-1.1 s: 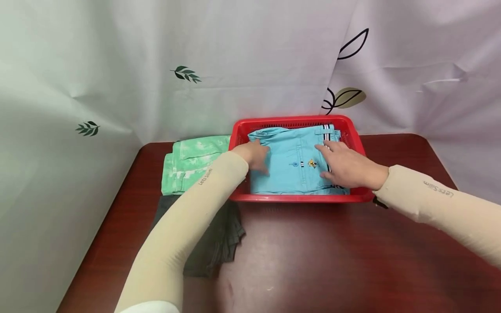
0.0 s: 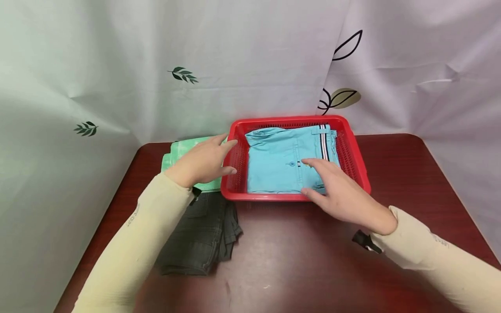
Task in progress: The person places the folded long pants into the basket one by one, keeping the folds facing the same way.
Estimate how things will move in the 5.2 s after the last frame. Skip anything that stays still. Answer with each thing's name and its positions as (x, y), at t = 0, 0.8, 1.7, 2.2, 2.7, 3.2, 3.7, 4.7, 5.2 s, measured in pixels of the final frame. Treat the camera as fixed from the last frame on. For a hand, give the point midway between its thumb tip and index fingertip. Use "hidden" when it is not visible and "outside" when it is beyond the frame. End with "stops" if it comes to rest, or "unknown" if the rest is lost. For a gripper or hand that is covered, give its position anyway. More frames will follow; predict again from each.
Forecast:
left hand: (230, 157) (192, 188) (183, 207) (181, 207) (183, 208) (183, 209) (183, 209) (181, 220) (180, 219)
right hand: (300, 177) (272, 224) (248, 236) (238, 233) (231, 238) (226, 241) (225, 241) (231, 234) (231, 245)

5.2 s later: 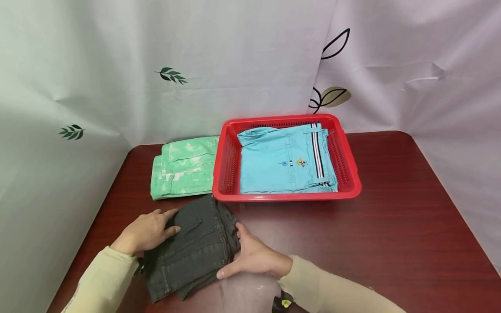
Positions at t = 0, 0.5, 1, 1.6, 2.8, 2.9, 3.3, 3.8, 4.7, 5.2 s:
left hand: (171, 222) (171, 223) (170, 225) (170, 227) (165, 228) (165, 228) (164, 230) (164, 233) (158, 238) (154, 241)
right hand: (224, 247) (225, 248) (225, 244) (224, 238) (219, 239) (219, 241) (219, 239) (215, 244) stops

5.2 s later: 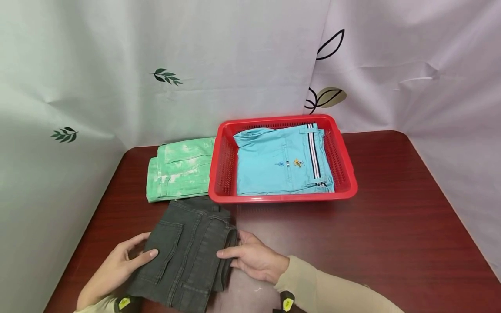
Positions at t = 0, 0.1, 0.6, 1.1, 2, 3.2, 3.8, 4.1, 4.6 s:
folded dark gray pants: (184, 254) (183, 254) (182, 253) (180, 253) (179, 250) (183, 234) (189, 221) (192, 215) (196, 209)
left hand: (150, 244) (149, 243) (147, 244) (141, 247) (139, 248) (143, 236) (146, 223) (150, 218) (154, 211)
right hand: (210, 246) (210, 245) (208, 242) (206, 244) (204, 241) (205, 231) (213, 215) (217, 210) (221, 203)

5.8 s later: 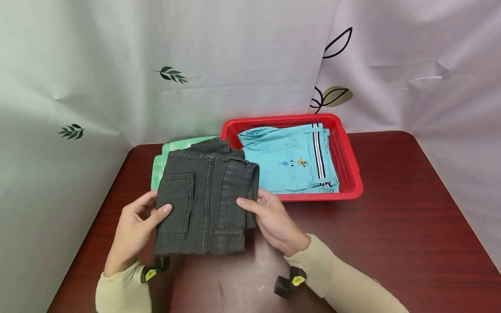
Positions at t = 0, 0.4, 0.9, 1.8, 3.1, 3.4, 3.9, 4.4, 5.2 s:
folded dark gray pants: (207, 199) (210, 194) (215, 189) (232, 174) (247, 161) (252, 156) (256, 152) (261, 148) (262, 149)
left hand: (163, 202) (167, 198) (174, 193) (192, 176) (208, 163) (214, 161) (219, 158) (225, 154) (225, 155)
right hand: (232, 194) (236, 189) (242, 180) (257, 167) (267, 156) (274, 152) (277, 151) (283, 148) (286, 147)

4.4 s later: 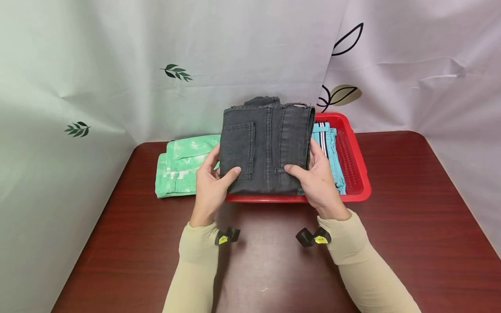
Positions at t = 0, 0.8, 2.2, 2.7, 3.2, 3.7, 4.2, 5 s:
left hand: (229, 154) (230, 155) (231, 158) (231, 159) (235, 160) (239, 161) (241, 163) (245, 168)
right hand: (288, 148) (292, 147) (291, 149) (293, 150) (292, 151) (295, 153) (283, 156) (281, 164)

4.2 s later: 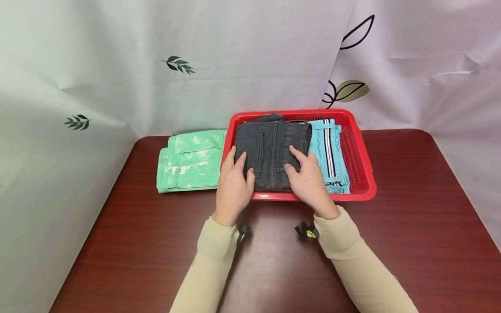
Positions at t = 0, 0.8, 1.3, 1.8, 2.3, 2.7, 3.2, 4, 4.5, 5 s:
left hand: (243, 160) (247, 165) (249, 169) (250, 170) (249, 168) (249, 167) (244, 163) (223, 156) (210, 155) (194, 155)
right hand: (287, 154) (284, 162) (283, 164) (281, 166) (279, 163) (276, 162) (274, 160) (269, 160) (254, 170) (233, 192)

